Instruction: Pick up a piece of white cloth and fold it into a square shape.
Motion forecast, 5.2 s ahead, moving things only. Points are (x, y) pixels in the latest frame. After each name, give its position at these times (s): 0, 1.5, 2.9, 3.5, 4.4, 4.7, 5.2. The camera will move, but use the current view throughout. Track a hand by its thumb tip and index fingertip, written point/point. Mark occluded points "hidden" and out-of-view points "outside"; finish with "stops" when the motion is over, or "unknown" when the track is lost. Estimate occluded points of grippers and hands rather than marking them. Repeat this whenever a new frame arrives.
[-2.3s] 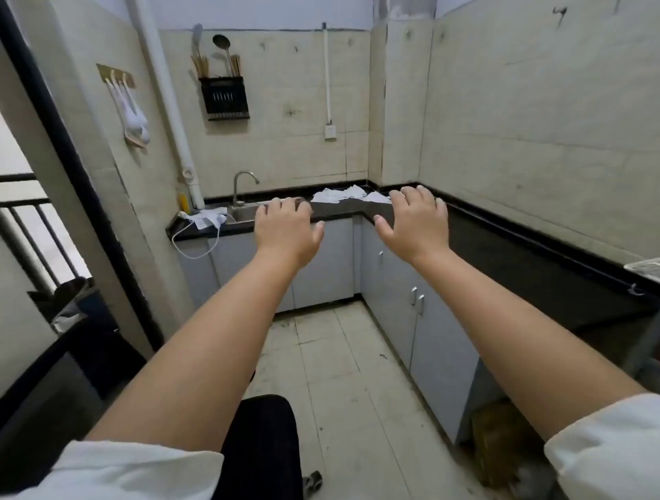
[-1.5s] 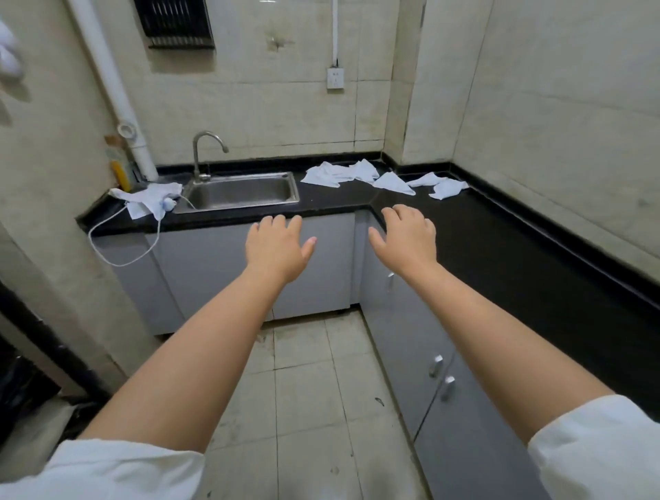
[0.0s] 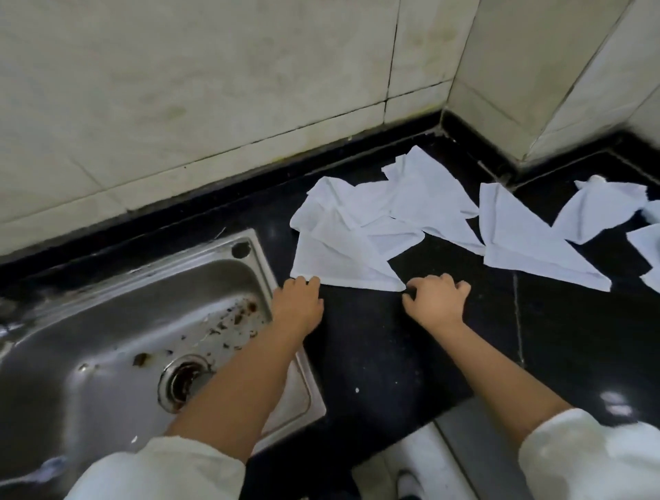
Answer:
white cloth: (340, 256) outside outside outside outside outside outside
left hand: (320, 294)/(311, 280) outside outside outside outside outside outside

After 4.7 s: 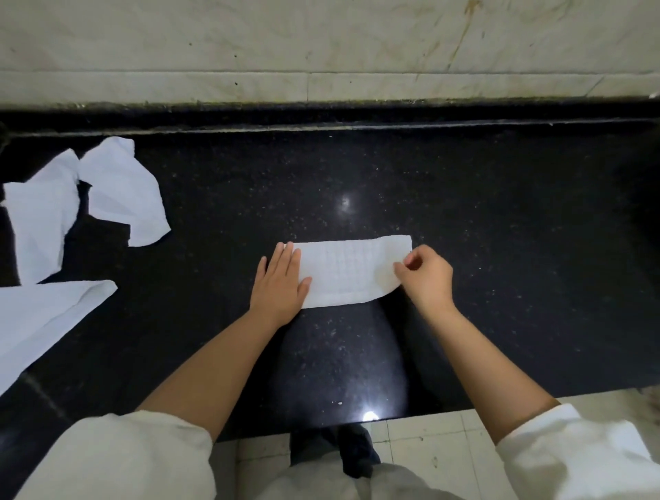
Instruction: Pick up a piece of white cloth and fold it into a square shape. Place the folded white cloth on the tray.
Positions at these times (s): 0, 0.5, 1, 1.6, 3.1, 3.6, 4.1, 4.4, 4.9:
white cloth: (349, 271) (311, 272) (308, 274) (333, 262) outside outside outside outside hidden
left hand: (306, 272)/(293, 242) (218, 295)/(205, 269) (296, 317)/(297, 311) (282, 320)/(304, 287) outside outside outside outside outside
right hand: (401, 267)/(405, 269) (291, 282)/(291, 285) (350, 321)/(337, 306) (360, 276)/(353, 270) outside outside outside outside outside

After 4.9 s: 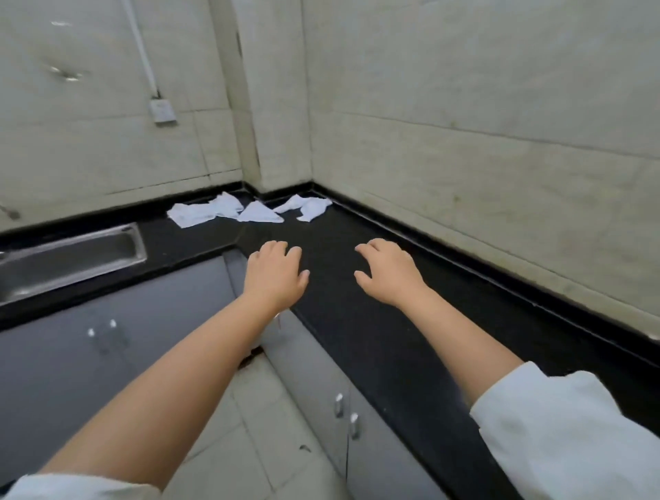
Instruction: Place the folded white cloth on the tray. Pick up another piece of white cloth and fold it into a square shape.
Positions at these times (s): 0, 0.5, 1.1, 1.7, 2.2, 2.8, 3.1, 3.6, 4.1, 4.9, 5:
white cloth: (259, 213) (259, 213) (259, 213) (255, 212) (261, 204) (287, 215) (282, 243) (293, 253) (302, 235) (304, 245) (305, 246)
left hand: (305, 267)/(295, 250) (213, 204)/(206, 198) (224, 194)/(222, 192) (244, 215)/(248, 214) (258, 187)/(257, 195) (274, 218)/(267, 214) (274, 237)/(267, 233) (289, 237)/(291, 240) (293, 223)/(302, 222) (291, 240)/(302, 234) (292, 241)/(302, 236)
right hand: (355, 269)/(356, 243) (255, 199)/(259, 190) (253, 197)/(260, 193) (276, 221)/(280, 221) (290, 198)/(291, 202) (303, 229)/(306, 232) (301, 254)/(302, 258) (322, 258)/(322, 262) (329, 239)/(332, 241) (314, 260)/(321, 268) (314, 263)/(321, 270)

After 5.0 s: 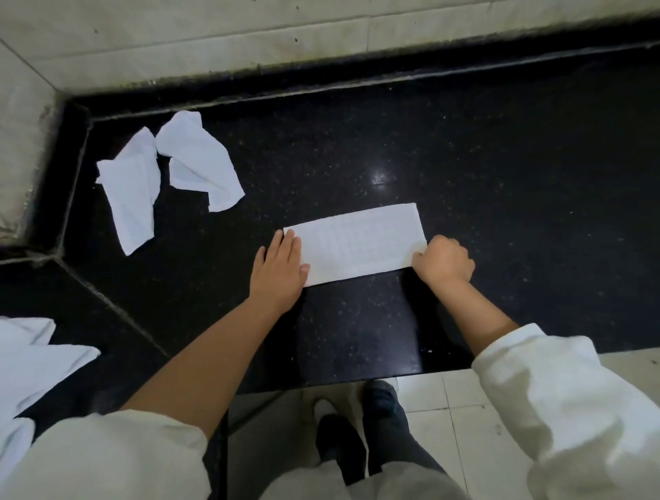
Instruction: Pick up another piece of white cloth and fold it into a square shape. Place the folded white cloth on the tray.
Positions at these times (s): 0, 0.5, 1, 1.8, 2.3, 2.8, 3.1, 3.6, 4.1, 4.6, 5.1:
white cloth: (357, 244) (314, 241) (307, 249) (461, 241) outside hidden hidden outside outside outside hidden
left hand: (304, 259)/(293, 229) (268, 262)/(255, 236) (254, 285)/(248, 269) (418, 243)/(409, 244) unknown
right hand: (424, 254)/(435, 251) (322, 243)/(321, 244) (307, 274)/(306, 246) (497, 213)/(481, 210) unknown

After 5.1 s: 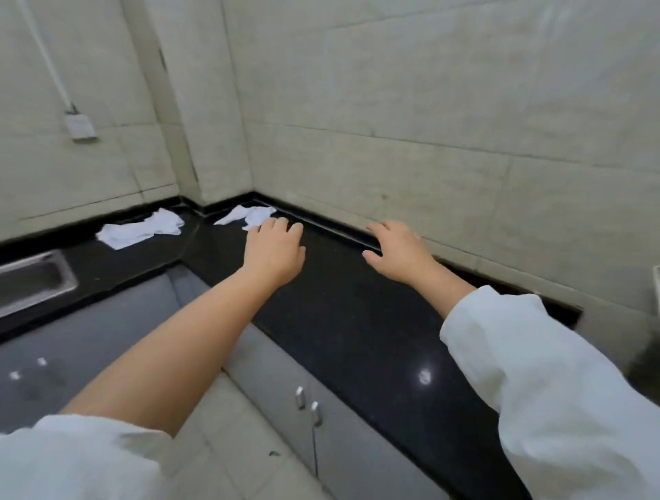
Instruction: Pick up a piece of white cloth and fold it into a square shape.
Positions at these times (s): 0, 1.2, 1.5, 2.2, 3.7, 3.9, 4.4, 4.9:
white cloth: (259, 215) (259, 215) (259, 215) (257, 215) (257, 208) (248, 224) (242, 257) (247, 263)
left hand: (301, 244)/(293, 225) (184, 202)/(184, 198) (215, 214)/(218, 212) (221, 223)/(224, 222) (234, 181)/(239, 185) (223, 211)/(225, 215) (228, 232)/(232, 237) (240, 237)/(245, 239)
right hand: (363, 249)/(368, 224) (220, 204)/(227, 199) (239, 221)/(246, 219) (247, 219)/(245, 220) (261, 189)/(264, 192) (247, 224)/(247, 227) (258, 247)/(259, 251) (269, 251)/(269, 256)

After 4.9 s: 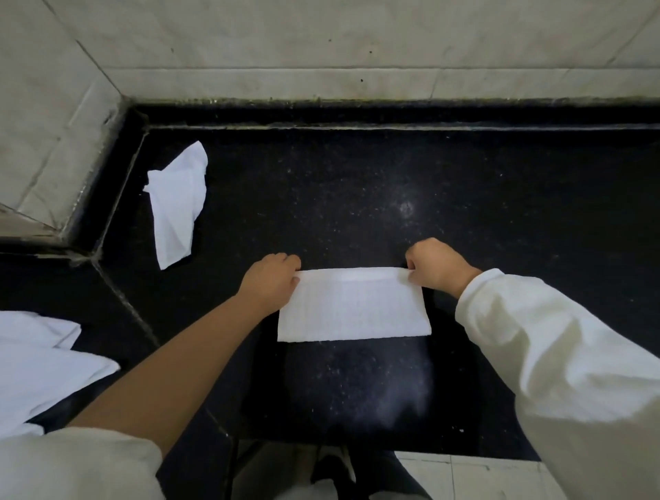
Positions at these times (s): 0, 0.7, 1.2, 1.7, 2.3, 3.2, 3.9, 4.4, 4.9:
white cloth: (355, 304) (353, 255) (358, 274) (357, 275) (354, 277) (318, 279) (313, 279) (325, 280) outside
left hand: (297, 267)/(297, 257) (292, 290)/(281, 298) (309, 276)/(296, 244) (313, 281)/(299, 249) (314, 313)/(298, 325) (280, 283)/(265, 256) (293, 314)/(294, 284) (283, 340)/(286, 331) outside
right hand: (418, 266)/(413, 270) (430, 256)/(419, 250) (424, 285)/(429, 294) (430, 280)/(431, 296) (426, 288)/(430, 294) (333, 268)/(339, 277) (342, 305)/(336, 288) (350, 297)/(353, 289) outside

